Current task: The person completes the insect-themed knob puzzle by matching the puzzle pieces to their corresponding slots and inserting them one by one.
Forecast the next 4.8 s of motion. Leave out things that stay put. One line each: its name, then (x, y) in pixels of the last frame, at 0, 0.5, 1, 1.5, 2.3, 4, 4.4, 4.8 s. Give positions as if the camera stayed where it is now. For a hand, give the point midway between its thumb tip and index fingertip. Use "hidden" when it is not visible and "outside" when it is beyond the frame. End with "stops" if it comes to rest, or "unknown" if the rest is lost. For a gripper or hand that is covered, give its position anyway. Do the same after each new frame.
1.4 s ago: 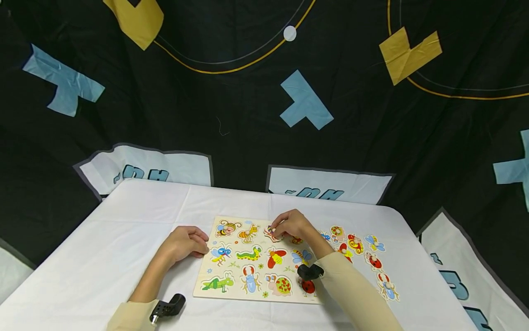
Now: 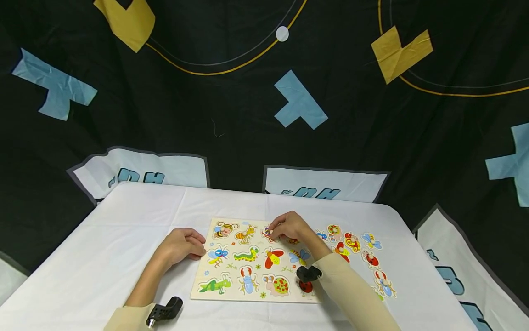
right hand: (264, 232) (265, 230) (281, 224) (300, 220) (328, 222) (344, 238) stops

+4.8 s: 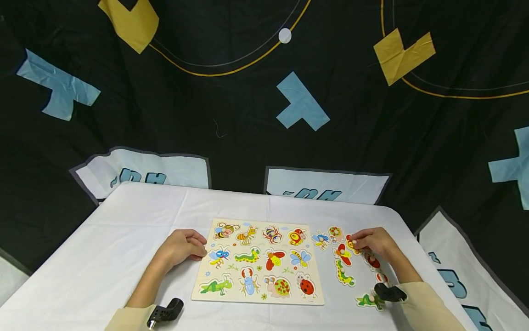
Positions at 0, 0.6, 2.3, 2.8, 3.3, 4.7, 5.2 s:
yellow and red bug puzzle piece: (354, 245) (353, 242) (322, 236) (311, 235) (301, 236) (296, 237) (296, 237)
right hand: (345, 241) (346, 240) (315, 232) (305, 230) (296, 231) (289, 234) (289, 235)

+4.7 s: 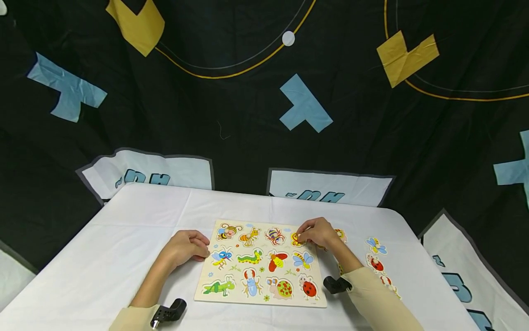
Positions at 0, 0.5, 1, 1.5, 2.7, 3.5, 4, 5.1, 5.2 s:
right hand: (292, 235) (292, 236) (291, 236) (292, 236) (314, 233) (315, 240) stops

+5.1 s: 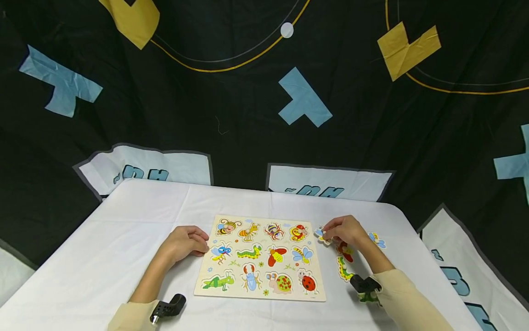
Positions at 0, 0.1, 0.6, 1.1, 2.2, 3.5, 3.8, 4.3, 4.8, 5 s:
blue mosquito puzzle piece: (322, 236) (322, 235) (312, 232) (302, 233) (277, 234) (240, 242) (233, 245) (225, 250) (219, 252) (218, 253)
right hand: (316, 233) (316, 232) (306, 229) (297, 230) (271, 231) (236, 239) (228, 243) (220, 247) (215, 250) (214, 251)

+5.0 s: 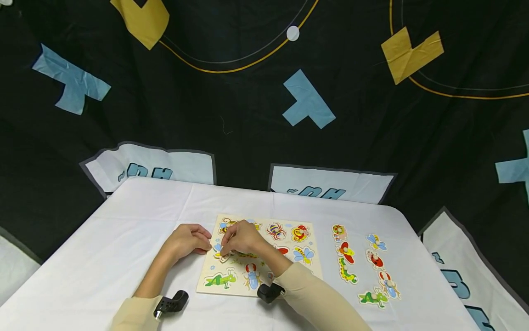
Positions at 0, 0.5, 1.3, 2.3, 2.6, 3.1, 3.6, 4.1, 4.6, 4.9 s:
right hand: (217, 249) (216, 251) (216, 251) (229, 243) (244, 237) (264, 234) (286, 234) (304, 239) (316, 241) (322, 244)

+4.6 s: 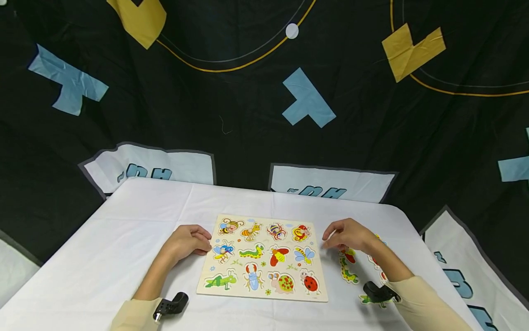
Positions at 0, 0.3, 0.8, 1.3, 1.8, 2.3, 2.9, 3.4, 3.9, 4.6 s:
green caterpillar puzzle piece: (347, 270) (347, 270) (347, 270) (347, 270) (347, 270) (347, 272) (347, 272) (347, 272) (345, 271) (337, 261)
right hand: (317, 241) (322, 244) (330, 251) (335, 259) (338, 265) (338, 267) (337, 267) (337, 266) (336, 264) (328, 257)

